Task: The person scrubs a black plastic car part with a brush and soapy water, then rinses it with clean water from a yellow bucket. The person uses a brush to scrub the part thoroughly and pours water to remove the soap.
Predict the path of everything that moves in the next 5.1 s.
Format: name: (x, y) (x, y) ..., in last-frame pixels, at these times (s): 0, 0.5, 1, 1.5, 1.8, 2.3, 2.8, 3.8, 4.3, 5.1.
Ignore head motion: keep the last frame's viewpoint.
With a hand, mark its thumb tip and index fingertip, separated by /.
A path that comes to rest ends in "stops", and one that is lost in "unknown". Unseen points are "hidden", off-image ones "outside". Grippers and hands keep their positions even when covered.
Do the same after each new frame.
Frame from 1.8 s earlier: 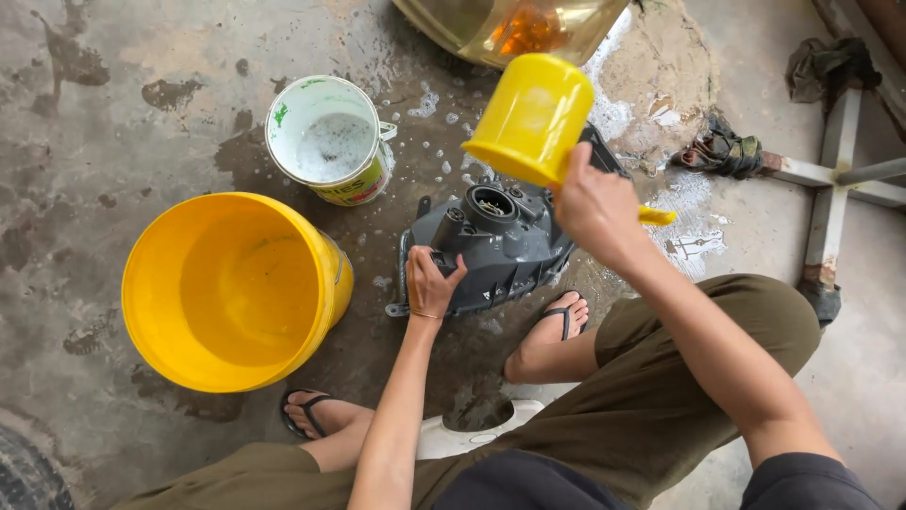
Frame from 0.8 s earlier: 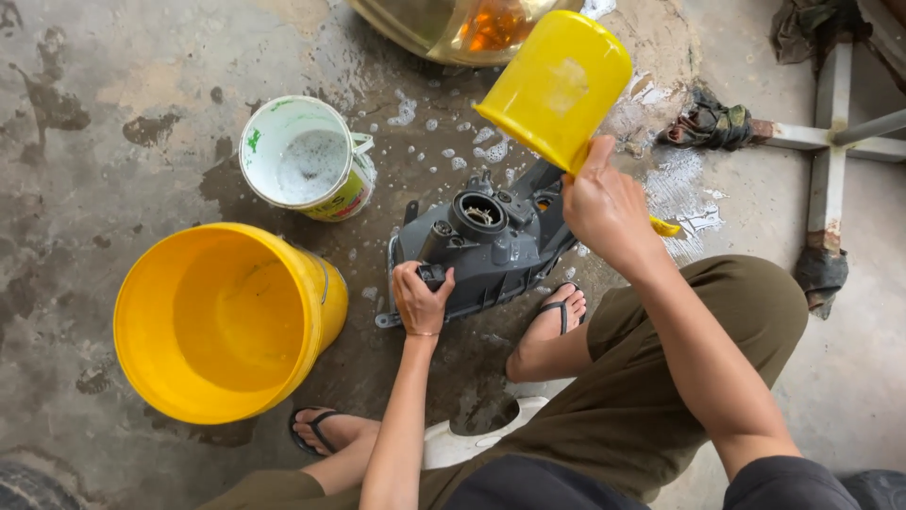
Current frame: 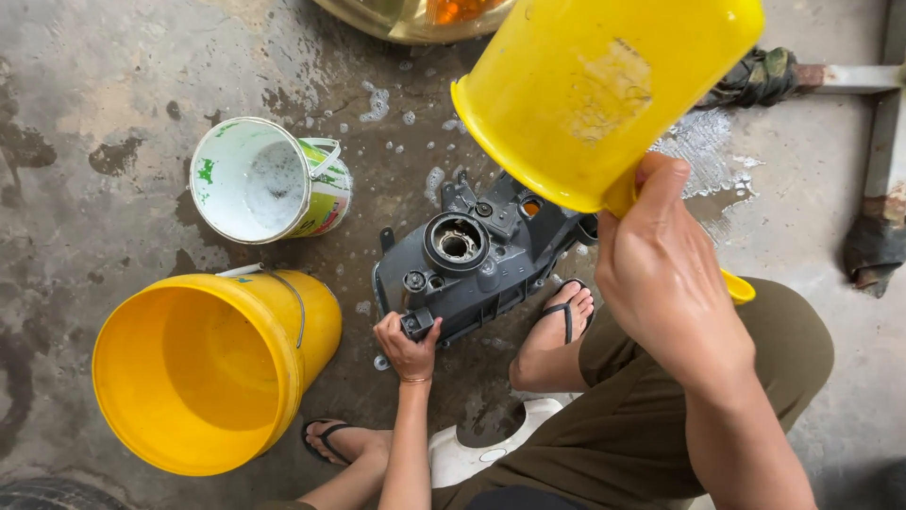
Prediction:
yellow plastic water dipper: (602, 92) (538, 50) (515, 62) (419, 202) (196, 328) (151, 397) (110, 466) (394, 327) (418, 342) (543, 174)
car headlight with black plastic housing: (474, 262) (458, 265) (456, 260) (455, 274) (464, 262) (458, 253) (467, 246) (463, 262) (464, 251) (462, 230)
left hand: (440, 321)/(399, 315) (442, 329)/(401, 323) (438, 322)/(401, 321) (439, 320)/(400, 324) (435, 342)/(389, 336) (438, 330)/(406, 332) (435, 324)/(419, 325) (434, 264)/(408, 275) (421, 265)/(397, 273) (417, 260)/(393, 267)
right hand: (613, 213)/(633, 202) (602, 220)/(630, 194) (589, 223)/(607, 204) (471, 269)/(516, 230) (310, 345)/(331, 320) (243, 360)/(233, 353) (205, 420)/(228, 396) (473, 342)/(504, 305) (494, 346)/(510, 319) (583, 210)/(614, 157)

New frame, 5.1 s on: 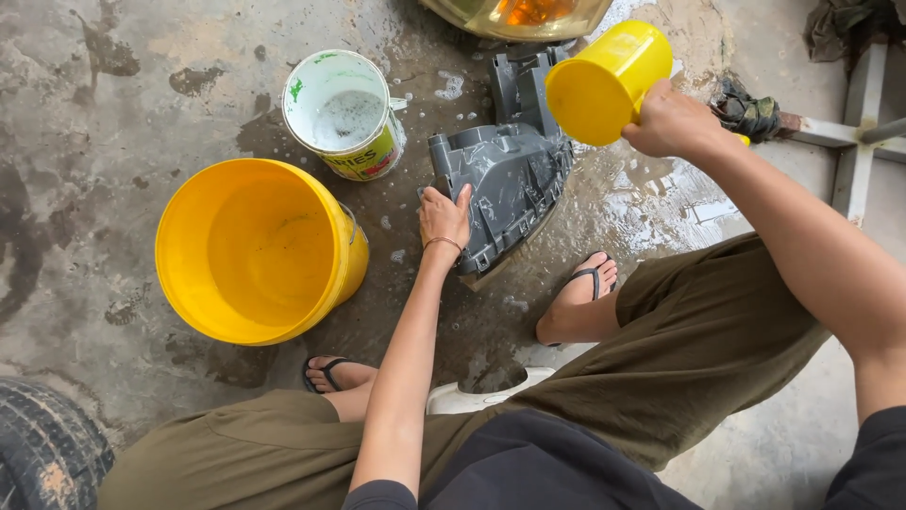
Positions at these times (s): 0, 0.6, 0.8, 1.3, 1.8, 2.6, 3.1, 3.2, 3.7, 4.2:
yellow plastic water dipper: (609, 84) (620, 29) (615, 30) (451, 62) (208, 249) (278, 231) (225, 231) stops
car headlight with black plastic housing: (510, 167) (508, 166) (508, 167) (497, 181) (505, 158) (488, 165) (494, 168) stops
large yellow bucket: (258, 251) (258, 251) (258, 251) (258, 251) (258, 251) (258, 251) (239, 252) (239, 253) (207, 242) (198, 228)
left hand: (468, 185)/(440, 196) (466, 187)/(440, 198) (466, 188)/(441, 200) (469, 197)/(439, 203) (475, 204)/(444, 212) (466, 205)/(438, 213) (462, 211)/(435, 219) (461, 213)/(434, 220) (456, 214)/(430, 221) (449, 208)/(430, 217)
right hand: (628, 132)/(655, 98) (619, 79)/(641, 49) (612, 84)/(632, 55) (475, 133)/(486, 115) (240, 261)/(234, 256) (292, 271)/(303, 271) (278, 339)/(299, 315) (274, 341)/(298, 318) (190, 337)/(216, 323) (291, 217)/(286, 203)

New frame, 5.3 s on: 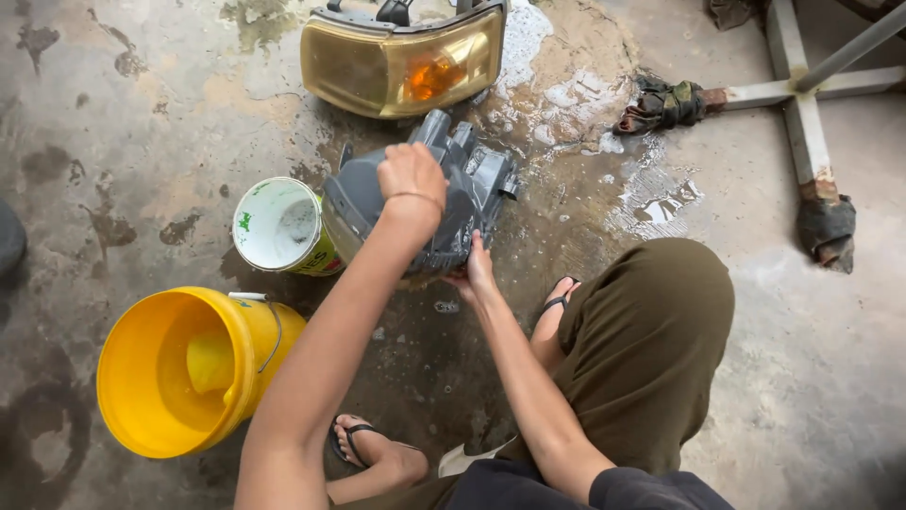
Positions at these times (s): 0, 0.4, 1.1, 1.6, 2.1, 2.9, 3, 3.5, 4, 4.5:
car headlight with black plastic housing: (422, 201) (407, 200) (452, 255) (431, 289) (431, 286) (414, 287) (402, 292) (430, 270) (403, 258) (372, 274)
left hand: (448, 187)/(419, 163) (440, 149)/(426, 155) (400, 281)/(401, 297) (394, 318)/(407, 332) (400, 322)/(419, 335) (377, 313)/(376, 317) (369, 309)/(368, 307) (428, 345)/(377, 299) (386, 335)/(345, 279) (394, 323)/(343, 280)
right hand: (476, 226)/(481, 245) (466, 236)/(452, 250) (461, 230)/(507, 197) (430, 263)/(469, 234) (414, 268)/(440, 234) (373, 263)/(390, 235) (375, 235)/(394, 217) (469, 239)/(476, 243) (451, 245)/(468, 248) (385, 249)/(387, 242)

